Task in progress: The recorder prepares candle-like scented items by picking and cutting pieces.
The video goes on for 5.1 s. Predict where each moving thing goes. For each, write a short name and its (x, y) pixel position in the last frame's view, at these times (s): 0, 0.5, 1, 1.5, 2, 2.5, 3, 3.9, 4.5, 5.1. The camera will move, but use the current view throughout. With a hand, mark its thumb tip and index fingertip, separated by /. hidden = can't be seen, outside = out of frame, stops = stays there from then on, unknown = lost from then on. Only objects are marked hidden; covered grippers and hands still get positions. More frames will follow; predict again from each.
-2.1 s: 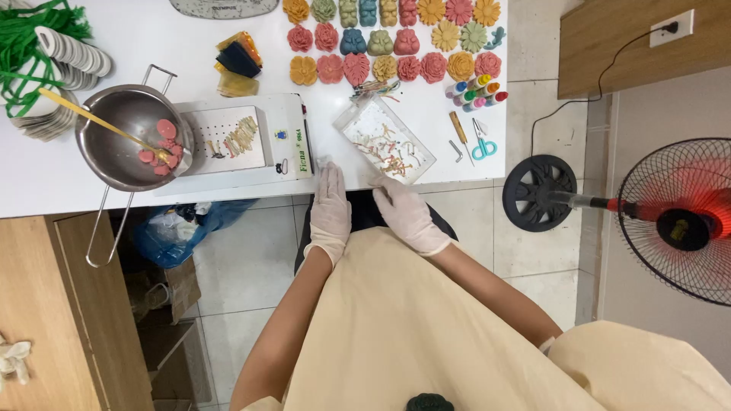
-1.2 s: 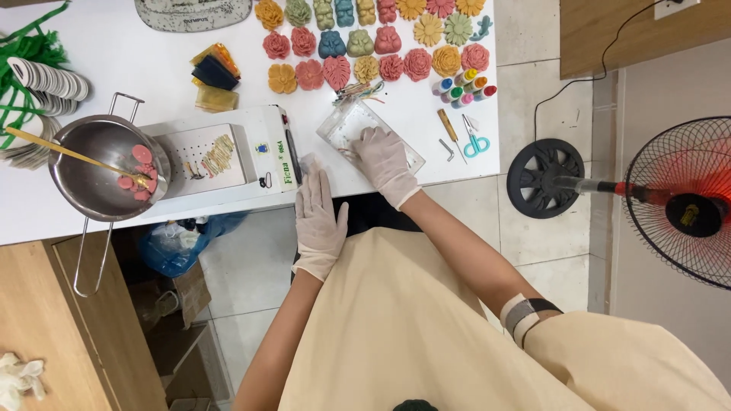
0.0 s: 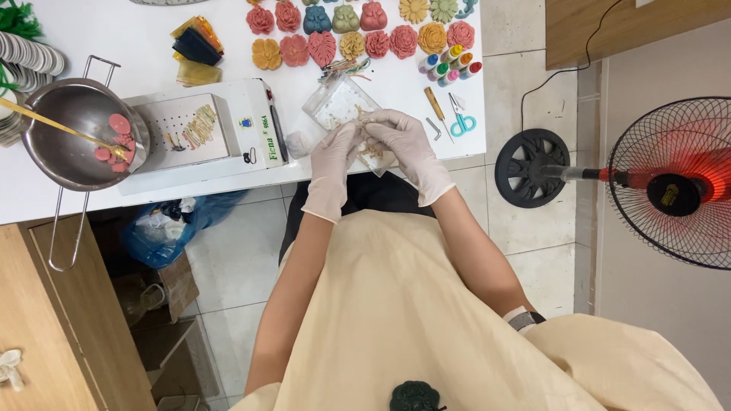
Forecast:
thin waxed wick piece: (360, 124) (352, 129) (359, 131) (354, 62) (341, 62) hidden hidden hidden hidden hidden
left hand: (349, 128)/(353, 123) (347, 126)/(348, 118) (345, 127)/(354, 126) (363, 146)/(344, 127) (376, 155)/(367, 152) (363, 168)/(366, 161) (336, 180)/(343, 173) (370, 149)/(372, 137) (357, 147)/(359, 139) (360, 149)/(357, 136)
right hand: (370, 129)/(363, 117) (354, 146)/(362, 124) (367, 134)/(368, 128) (361, 58)/(364, 52) (345, 63)/(347, 55) (395, 56)/(396, 50) (410, 117)/(410, 115) (381, 152)/(381, 143) (379, 159)/(374, 150) (374, 158)/(374, 148)

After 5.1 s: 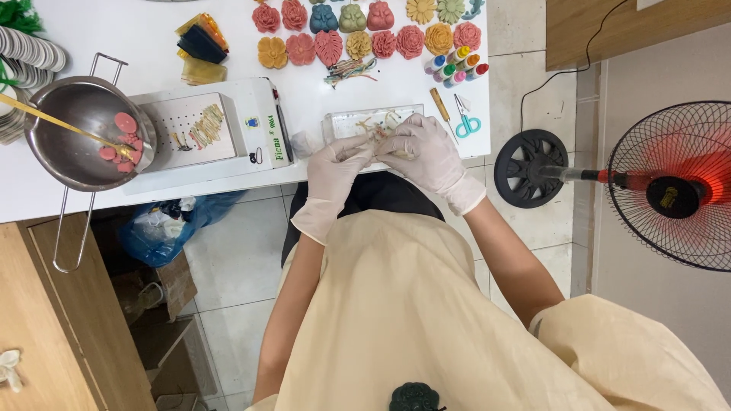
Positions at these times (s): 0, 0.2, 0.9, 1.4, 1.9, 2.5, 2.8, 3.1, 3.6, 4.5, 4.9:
thin waxed wick piece: (376, 145) (373, 99) (347, 59) hidden hidden hidden hidden hidden hidden hidden hidden
thin pinkish waxed wick piece: hidden hidden hidden hidden hidden (385, 113) (395, 125) (386, 133) (366, 152) (359, 154) (376, 138)
left hand: (368, 152)/(365, 139) (338, 141)/(330, 126) (327, 149)/(323, 135) (335, 153)/(333, 139) (340, 163)/(338, 151) (344, 165)/(342, 152) (352, 162)/(354, 147) (354, 162)/(357, 146) (361, 163)/(363, 148) (349, 164)/(355, 158) (349, 161)/(360, 153)
right hand: (383, 161)/(384, 151) (377, 107)/(377, 102) (355, 64)/(355, 53) (398, 110)/(403, 100) (396, 111)/(405, 113) (388, 114)/(401, 110) (403, 121)/(400, 127) (398, 129)/(395, 140) (373, 154)/(366, 154) (366, 162)/(366, 155) (385, 140)/(383, 147)

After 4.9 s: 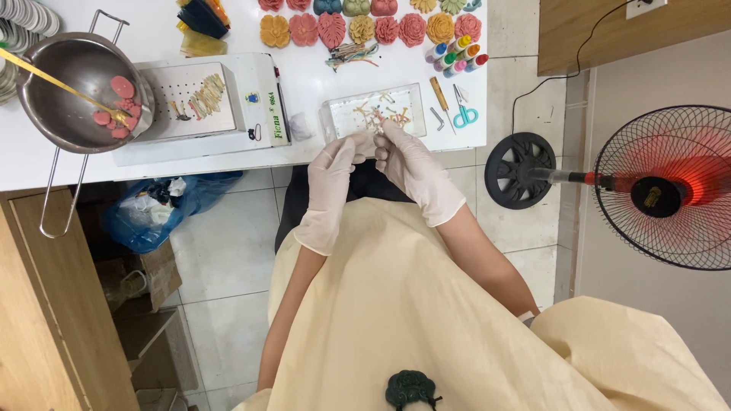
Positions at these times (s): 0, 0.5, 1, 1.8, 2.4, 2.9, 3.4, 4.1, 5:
thin pinkish waxed wick piece: (378, 122) (360, 137) (360, 134) (345, 148) (391, 160) (394, 201) (388, 134) (357, 53) hidden
left hand: (350, 144)/(361, 137) (339, 144)/(349, 139) (346, 148)/(352, 140) (335, 155)/(343, 148) (385, 167)/(384, 157) (384, 212)/(386, 209) (372, 182)/(368, 152) (344, 175)/(335, 143) (347, 194)/(339, 167)
right hand: (387, 123)/(384, 131) (437, 108)/(432, 111) (453, 95)/(456, 95) (393, 103)/(404, 100) (395, 168)/(400, 167) (400, 200)/(399, 194) (394, 150)/(393, 145) (363, 53)/(366, 45) (392, 138)/(389, 126)

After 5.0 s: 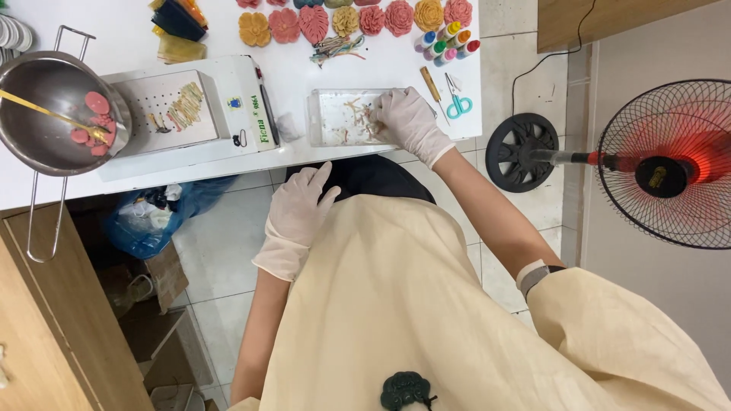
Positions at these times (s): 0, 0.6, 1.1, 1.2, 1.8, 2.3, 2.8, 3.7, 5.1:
short pink wax-coated wick piece: hidden (368, 114) (373, 109) (370, 110) (368, 116) (368, 117) (349, 117) (261, 148) (325, 134)
left hand: (336, 191)/(327, 164) (339, 193)/(330, 168) (354, 139)/(354, 128) (362, 124)/(366, 119) (363, 124)/(367, 127) (355, 122)/(364, 128) (330, 126)/(342, 128) (254, 159)/(269, 155) (322, 146)/(323, 135)
right hand: (382, 129)/(379, 117) (374, 131)/(376, 125) (388, 101)/(380, 104) (385, 108)/(376, 110) (377, 122)/(373, 114) (380, 121)/(376, 119) (361, 117)/(361, 116) (266, 144)/(270, 139) (469, 89)/(471, 89)

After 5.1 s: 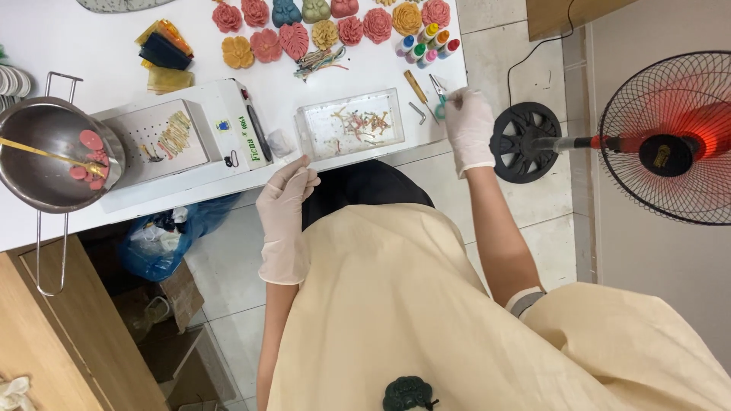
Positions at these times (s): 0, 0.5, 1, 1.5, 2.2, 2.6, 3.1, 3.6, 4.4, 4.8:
small teal-handled scissors: (441, 100) (438, 99) (440, 103) (369, 156) (345, 173) (347, 166) (354, 156) (341, 161) stops
short pink wax-coated wick piece: (307, 160) (318, 151) (314, 146) (321, 140) (338, 142) (343, 138) (325, 139) (332, 144) stops
left hand: (305, 172)/(305, 160) (315, 170)/(313, 154) (311, 162)/(313, 148) (317, 153)/(323, 144) (335, 156)/(339, 146) (339, 151)/(340, 139) (322, 152)/(318, 142) (333, 160)/(330, 147) stops
right hand: (449, 98)/(451, 98) (436, 110)/(448, 105) (442, 115)/(456, 113) (373, 168)/(368, 164) (348, 185)/(361, 168) (348, 181)/(356, 167) (352, 173)/(348, 176) (340, 167)/(341, 187) (341, 169)/(346, 189) (345, 169)/(347, 186)

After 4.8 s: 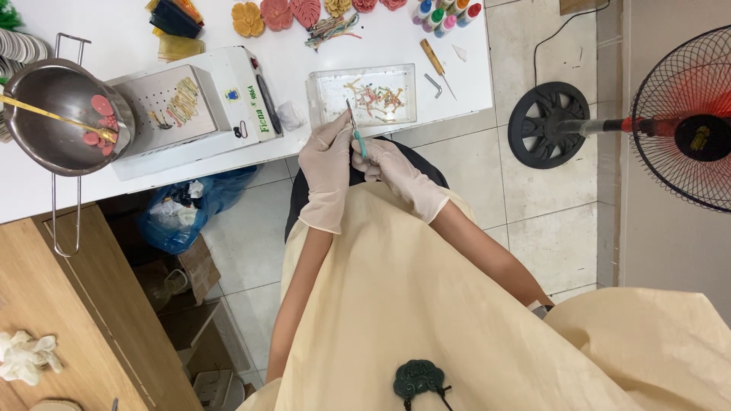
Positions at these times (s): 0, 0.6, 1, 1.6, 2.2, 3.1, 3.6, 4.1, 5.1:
small teal-handled scissors: (356, 132) (357, 133) (354, 133) (356, 134) (358, 136) (380, 120) (381, 120) (383, 121) (411, 109)
short pink wax-coated wick piece: (348, 112) (348, 109) (347, 110) (347, 110) (347, 111) (347, 111) (344, 92) (266, 111) (188, 127)
left hand: (348, 131)/(345, 113) (346, 123)/(344, 108) (348, 127)/(344, 111) (350, 127)/(346, 111) (351, 128)/(346, 112) (335, 114)/(343, 111) (349, 118)/(343, 96) (264, 127)/(266, 114) (188, 139)/(176, 133)
right hand: (358, 141)/(361, 159) (360, 142)/(353, 152) (356, 146)/(359, 159) (358, 149)/(370, 156) (359, 151)/(368, 155) (380, 126)/(382, 146) (382, 128)/(380, 145) (386, 126)/(387, 143) (411, 116)/(407, 129)

